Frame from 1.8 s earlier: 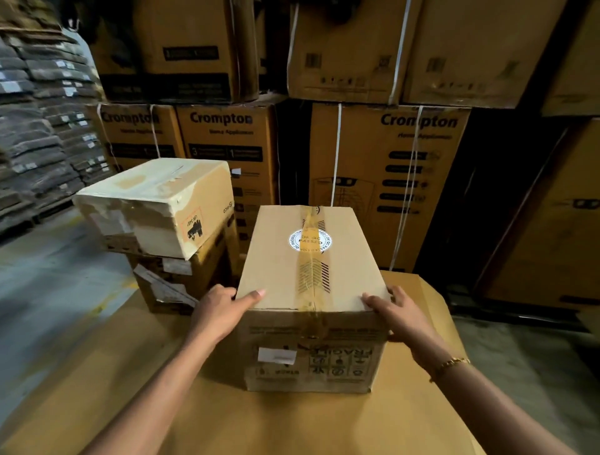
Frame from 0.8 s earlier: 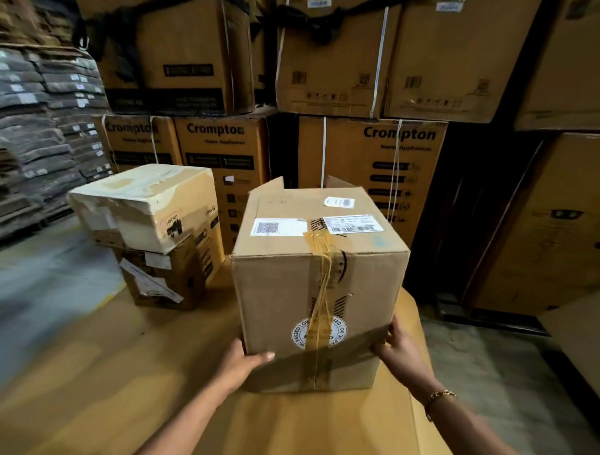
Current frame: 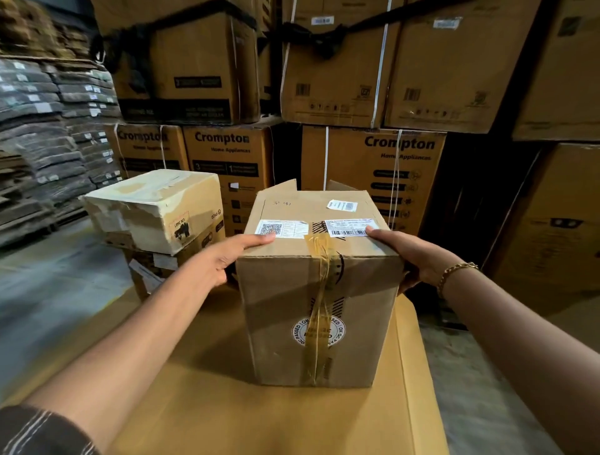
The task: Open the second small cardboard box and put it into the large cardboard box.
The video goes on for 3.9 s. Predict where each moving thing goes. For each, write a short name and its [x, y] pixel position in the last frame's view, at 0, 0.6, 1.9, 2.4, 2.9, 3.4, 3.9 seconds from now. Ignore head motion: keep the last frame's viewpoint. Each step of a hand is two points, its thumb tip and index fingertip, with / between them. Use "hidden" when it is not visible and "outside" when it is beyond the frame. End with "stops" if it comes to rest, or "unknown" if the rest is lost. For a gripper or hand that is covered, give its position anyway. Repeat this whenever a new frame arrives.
brown cardboard box with round sticker and torn flap: [319, 284] [306, 334] [382, 241] outside outside outside outside
left hand: [281, 230]/[271, 244] [237, 422]/[231, 395] [316, 290]/[315, 263] [598, 310]/[546, 271] outside outside outside
right hand: [363, 229]/[374, 253] [368, 428]/[356, 396] [443, 306]/[472, 276] outside outside outside outside

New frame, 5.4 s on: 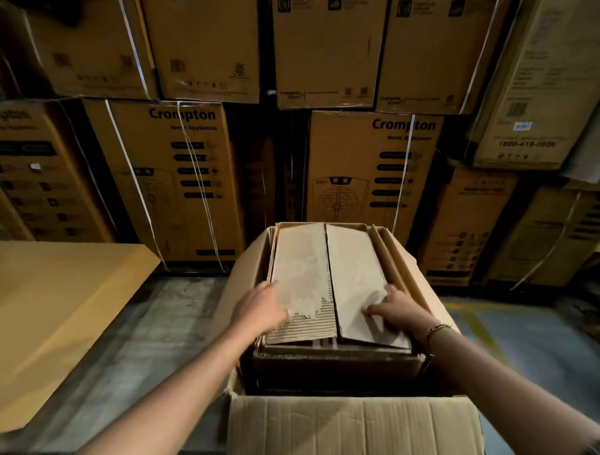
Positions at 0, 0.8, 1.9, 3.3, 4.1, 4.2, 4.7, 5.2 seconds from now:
brown cardboard box with round sticker and torn flap: [333, 293] [323, 292] [328, 299] [328, 318] [319, 297] [318, 295] [318, 296] [323, 299]
left hand: [293, 311]/[284, 294] [323, 303]/[306, 270] [293, 311]/[290, 291] [310, 311]/[292, 302] [300, 242]/[291, 216] [297, 246]/[292, 217] [296, 245]/[294, 219] [285, 281]/[272, 251]
right hand: [360, 308]/[380, 294] [326, 289]/[344, 273] [423, 304]/[426, 300] [336, 308]/[347, 293] [343, 238]/[352, 217] [343, 242]/[350, 219] [346, 245]/[352, 222] [370, 283]/[383, 261]

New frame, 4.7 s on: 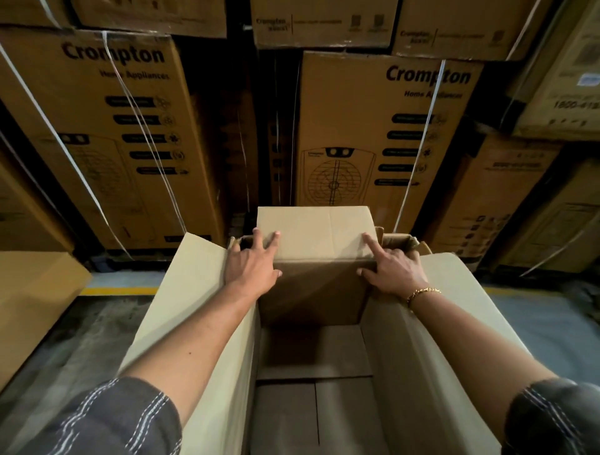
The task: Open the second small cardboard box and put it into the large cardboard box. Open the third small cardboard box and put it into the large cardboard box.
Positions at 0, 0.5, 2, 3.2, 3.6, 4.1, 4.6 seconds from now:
brown cardboard box with round sticker and torn flap: [317, 356] [329, 392] outside stops
left hand: [282, 270]/[278, 229] [263, 364]/[238, 304] outside unknown
right hand: [358, 269]/[367, 232] [410, 365]/[427, 315] outside/[217, 321] outside outside outside outside

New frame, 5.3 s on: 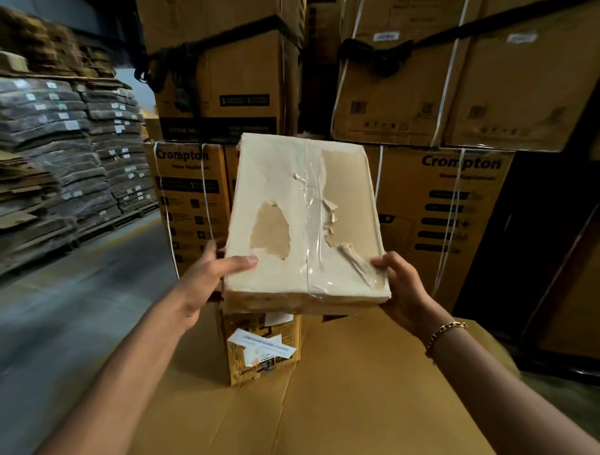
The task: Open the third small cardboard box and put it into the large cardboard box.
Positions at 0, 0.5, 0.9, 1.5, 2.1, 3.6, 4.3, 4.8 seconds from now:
worn white taped cardboard box: [306, 225] [396, 357] [422, 405] outside outside outside outside outside
left hand: [259, 265]/[241, 243] outside/[342, 423] [343, 409]/[355, 393] outside outside unknown
right hand: [370, 265]/[353, 260] [495, 446]/[481, 416] [541, 412]/[516, 407] outside outside unknown

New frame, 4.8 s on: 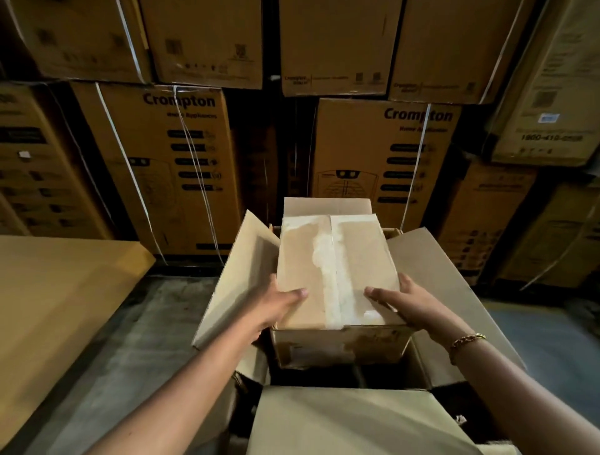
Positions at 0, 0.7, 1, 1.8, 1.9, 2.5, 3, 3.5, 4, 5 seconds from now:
worn white taped cardboard box: [337, 286] [336, 335] [330, 333] [335, 329] [336, 326] [339, 328] [339, 328] [346, 329] [343, 324] [335, 324]
left hand: [310, 293]/[287, 277] [337, 352]/[319, 304] [288, 306]/[287, 270] [290, 313]/[297, 284] [283, 309]/[290, 280] [279, 311]/[279, 301] [283, 338]/[283, 322] [311, 356]/[297, 339] [303, 352]/[293, 324] [308, 366]/[303, 347]
right hand: [367, 291]/[388, 275] [343, 353]/[355, 333] [338, 340]/[349, 323] [386, 330]/[386, 319] [392, 313]/[391, 299] [371, 313]/[366, 297] [370, 348]/[367, 335] [373, 366]/[389, 380] [376, 361]/[385, 323] [333, 369]/[337, 362]

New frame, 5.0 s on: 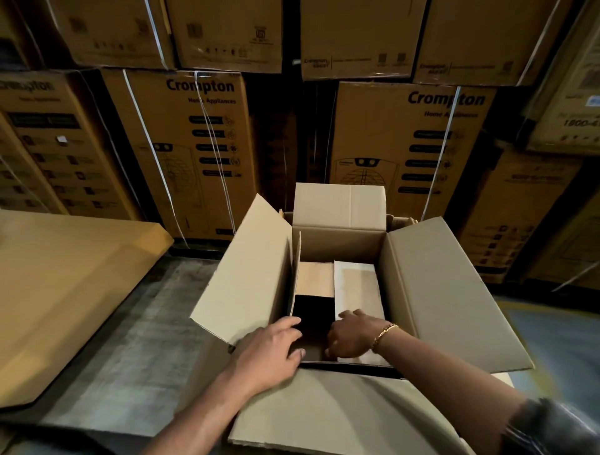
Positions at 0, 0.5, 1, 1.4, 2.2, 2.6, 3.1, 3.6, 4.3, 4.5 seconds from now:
worn white taped cardboard box: [336, 310] [340, 305] [342, 300] [340, 308] [340, 302] [339, 299] [339, 297] [336, 296] stops
left hand: [304, 348]/[302, 330] [303, 333]/[300, 330] [319, 306]/[316, 297] [322, 300]/[313, 293] [317, 263]/[323, 236] [323, 259]/[320, 228] [321, 260]/[319, 230] [326, 258]/[320, 228] [331, 257]/[319, 223] [331, 254]/[319, 221]
right hand: [332, 353]/[337, 347] [400, 332]/[390, 323] [376, 315]/[385, 311] [361, 302]/[367, 295] [367, 278]/[371, 264] [363, 271]/[368, 249] [352, 292]/[373, 308] [364, 326]/[358, 310] [364, 327]/[352, 310] [359, 319]/[352, 307]

